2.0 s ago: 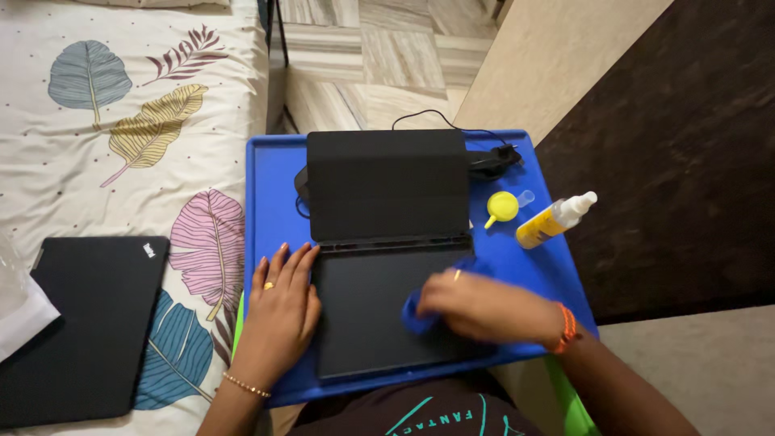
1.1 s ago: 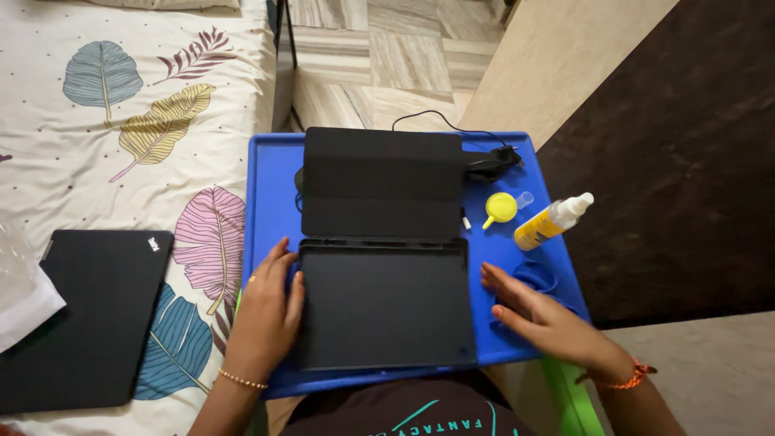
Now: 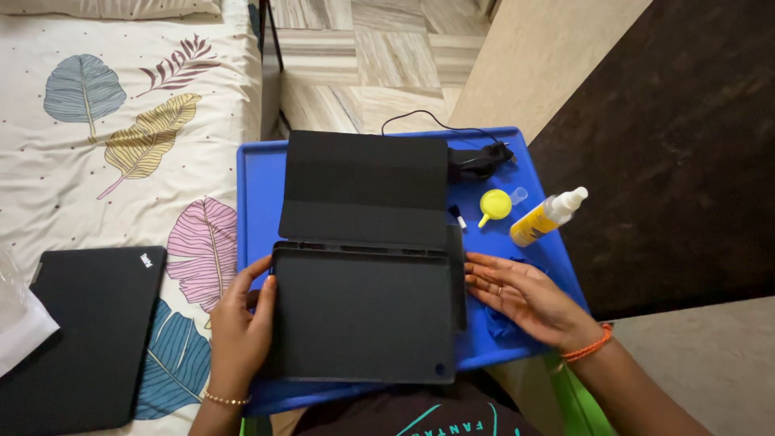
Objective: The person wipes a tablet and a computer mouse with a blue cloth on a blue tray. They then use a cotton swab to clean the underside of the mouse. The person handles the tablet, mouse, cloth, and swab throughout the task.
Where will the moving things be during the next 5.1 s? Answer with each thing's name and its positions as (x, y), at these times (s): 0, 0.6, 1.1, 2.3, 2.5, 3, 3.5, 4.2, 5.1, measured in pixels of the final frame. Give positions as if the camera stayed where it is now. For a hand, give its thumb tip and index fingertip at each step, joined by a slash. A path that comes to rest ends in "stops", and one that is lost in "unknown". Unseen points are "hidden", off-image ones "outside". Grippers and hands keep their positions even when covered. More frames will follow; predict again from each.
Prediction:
black folio tablet case: (364, 252) (358, 248) (350, 245) (374, 238) stops
black tablet: (457, 279) (469, 281) (565, 307) (377, 308) (378, 306) (373, 302) (369, 305) (373, 307) (377, 306)
left hand: (270, 282)/(266, 262) (263, 272)/(261, 251) (258, 271)/(256, 251) (286, 269)/(289, 261) (288, 269)/(288, 260) (287, 273)/(284, 252) (274, 259)/(288, 249) (279, 264)/(285, 249) (287, 264)/(290, 255)
right hand: (496, 264)/(469, 258) (481, 253)/(461, 256) (672, 280)/(655, 301) (456, 282)/(454, 249) (468, 274)/(465, 253) (467, 279)/(467, 252) (462, 274)/(459, 236) (464, 258)/(453, 257) (460, 250)/(445, 239)

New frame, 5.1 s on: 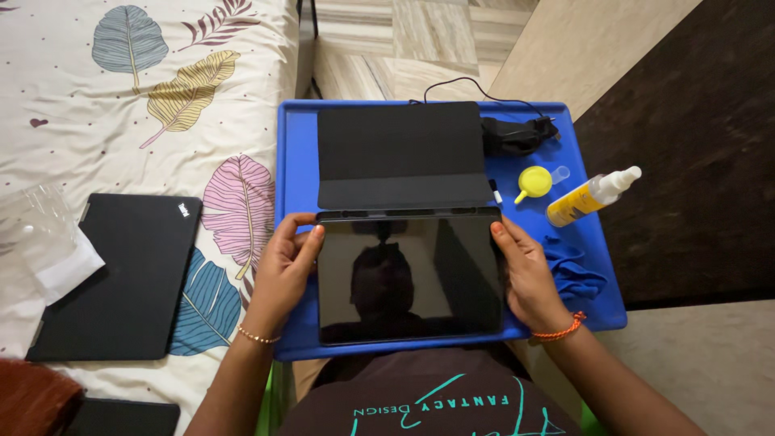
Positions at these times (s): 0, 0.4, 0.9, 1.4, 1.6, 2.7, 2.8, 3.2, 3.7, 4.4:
blue cloth: (573, 270) (573, 270) (573, 270) (573, 270) (573, 270) (573, 291) (571, 293) (465, 274) (319, 256) (426, 247)
left hand: (320, 232)/(322, 223) (322, 232)/(322, 225) (328, 237)/(318, 208) (325, 239)/(305, 197) (321, 248)/(317, 206) (312, 234)/(326, 218) (297, 231)/(318, 207) (272, 229)/(308, 198) (274, 229)/(313, 202) (272, 230)/(307, 197)
right hand: (498, 228)/(481, 216) (501, 233)/(483, 220) (498, 305)/(498, 224) (493, 303)/(494, 224) (498, 285)/(496, 229) (578, 314)/(577, 275) (591, 311)/(576, 280) (500, 290)/(485, 265) (351, 261)/(340, 245) (469, 253)/(444, 241)

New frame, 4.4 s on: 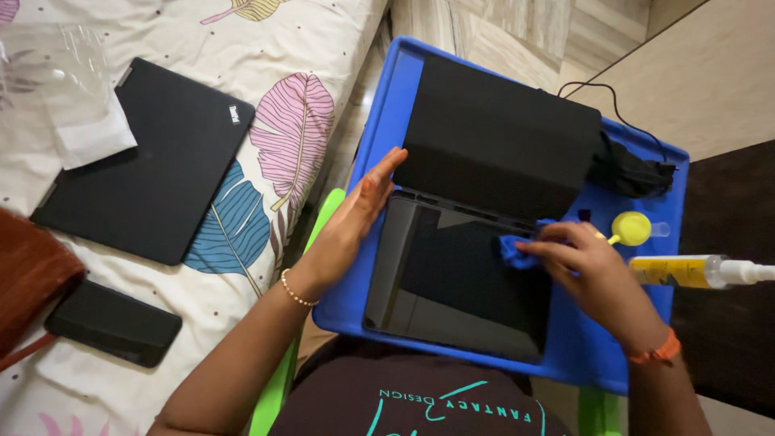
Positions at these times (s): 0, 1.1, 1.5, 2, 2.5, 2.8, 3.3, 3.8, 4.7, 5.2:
blue cloth: (518, 249) (439, 326) (459, 251) (420, 282) (378, 316) (394, 221) (454, 230) (534, 245) (533, 274) (530, 312)
left hand: (366, 180)/(398, 152) (369, 190)/(402, 160) (372, 190)/(405, 161) (372, 195)/(407, 166) (369, 191)/(407, 165) (368, 188)/(409, 167) (369, 188)/(407, 166) (374, 192)/(411, 171) (381, 195)/(417, 180) (382, 195)/(415, 178)
right hand: (540, 264)/(519, 244) (448, 311)/(434, 299) (455, 286)/(465, 235) (404, 222)/(396, 208) (410, 332)/(374, 312) (412, 237)/(396, 222) (470, 242)/(455, 228) (535, 256)/(535, 239) (542, 291)/(538, 273) (542, 333)/(539, 313)

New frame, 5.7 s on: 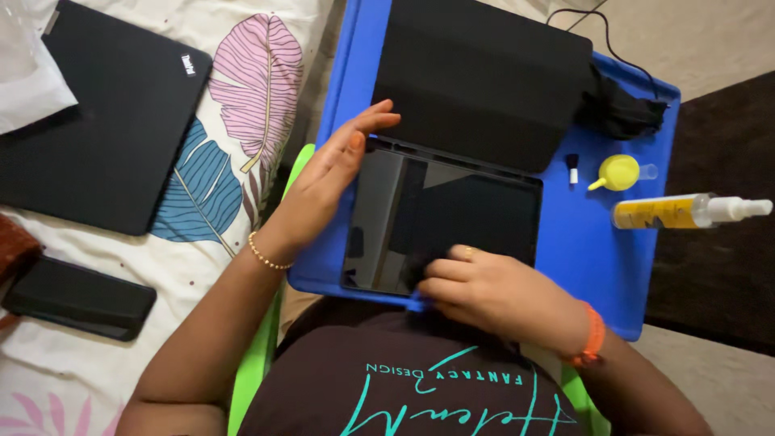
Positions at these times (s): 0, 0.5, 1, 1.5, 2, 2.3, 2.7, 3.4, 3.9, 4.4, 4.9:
blue cloth: (418, 300) (398, 225) (376, 144) (508, 174) (593, 205) (605, 217) (605, 217) (605, 217) (605, 217) (611, 226) (593, 235)
black folio tablet case: (460, 154) (460, 154) (460, 154) (460, 154) (460, 154) (460, 154) (463, 157) (473, 171) (431, 209) stops
left hand: (359, 138)/(389, 108) (336, 128)/(383, 106) (328, 120)/(376, 102) (328, 122)/(374, 102) (322, 121)/(369, 102) (324, 122)/(368, 101) (333, 128)/(369, 101) (332, 123)/(369, 99) (342, 125)/(380, 103) (367, 142)/(386, 109) (414, 194)/(418, 137)
right hand: (445, 312)/(429, 294) (370, 255)/(350, 234) (394, 150)/(398, 143) (510, 180)/(516, 171) (568, 202)/(587, 187) (574, 195)/(591, 177) (572, 149)/(578, 124) (585, 198)/(587, 169) (562, 264)/(549, 250) (576, 240)/(576, 209) (581, 248)/(584, 232)

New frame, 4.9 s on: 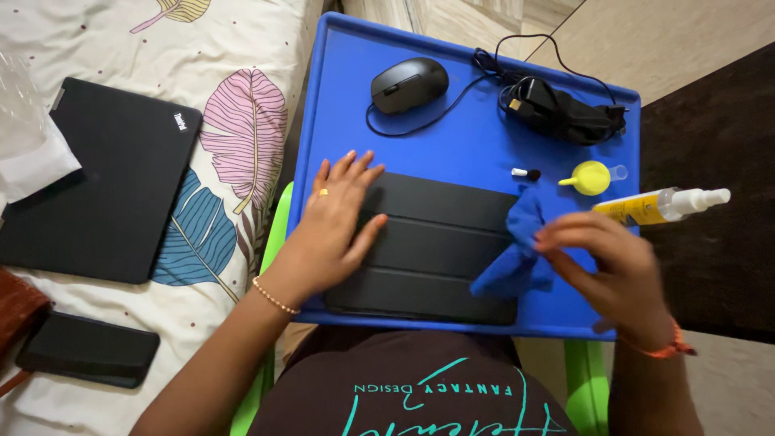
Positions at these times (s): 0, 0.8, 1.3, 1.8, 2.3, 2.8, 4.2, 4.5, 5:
blue cloth: (521, 248) (469, 230) (480, 192) (465, 175) (462, 138) (438, 170) (458, 229) (468, 238) (385, 225)
left hand: (382, 219)/(380, 166) (395, 320)/(414, 274) (444, 317)/(484, 294) (536, 322)/(558, 311) (524, 310)/(545, 299) (534, 317)/(561, 303) (497, 166)/(501, 162) (452, 177)/(457, 167) (449, 190)/(457, 177)
right hand: (543, 258)/(542, 243) (434, 259)/(423, 250) (424, 182)/(420, 171) (426, 210)/(409, 170) (425, 248)/(393, 236) (431, 200)/(406, 185) (470, 229)/(445, 216) (517, 242)/(480, 230) (450, 241)/(430, 222)

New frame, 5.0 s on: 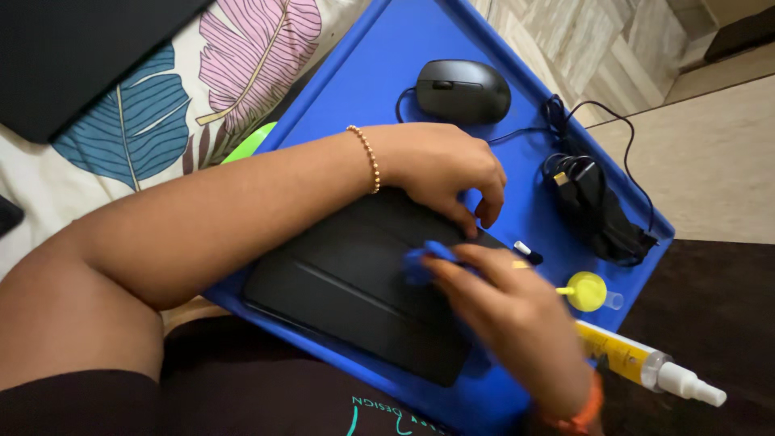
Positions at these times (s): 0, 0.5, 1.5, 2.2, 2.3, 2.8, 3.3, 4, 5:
blue cloth: (436, 263) (442, 304) (420, 302) (405, 272) (371, 286) (423, 256) (550, 282) hidden (585, 353)
black folio tablet case: (375, 281) (375, 281) (375, 281) (375, 281) (375, 281) (375, 281) (375, 281) (396, 253) (399, 259)
left hand: (467, 237)/(478, 227) (467, 237)/(474, 228) (470, 234)/(475, 226) (495, 176)/(502, 170) (491, 180)/(498, 176) (477, 197)/(485, 193) (463, 228)/(485, 201) (351, 340)/(410, 250) (355, 186)/(368, 199)
right hand: (448, 294)/(437, 264) (473, 342)/(433, 308) (356, 368)/(331, 336) (359, 296)/(327, 254) (335, 331)/(288, 293) (443, 301)/(406, 265) (535, 316)/(519, 301) (494, 275)/(514, 226) (538, 254)/(530, 252)

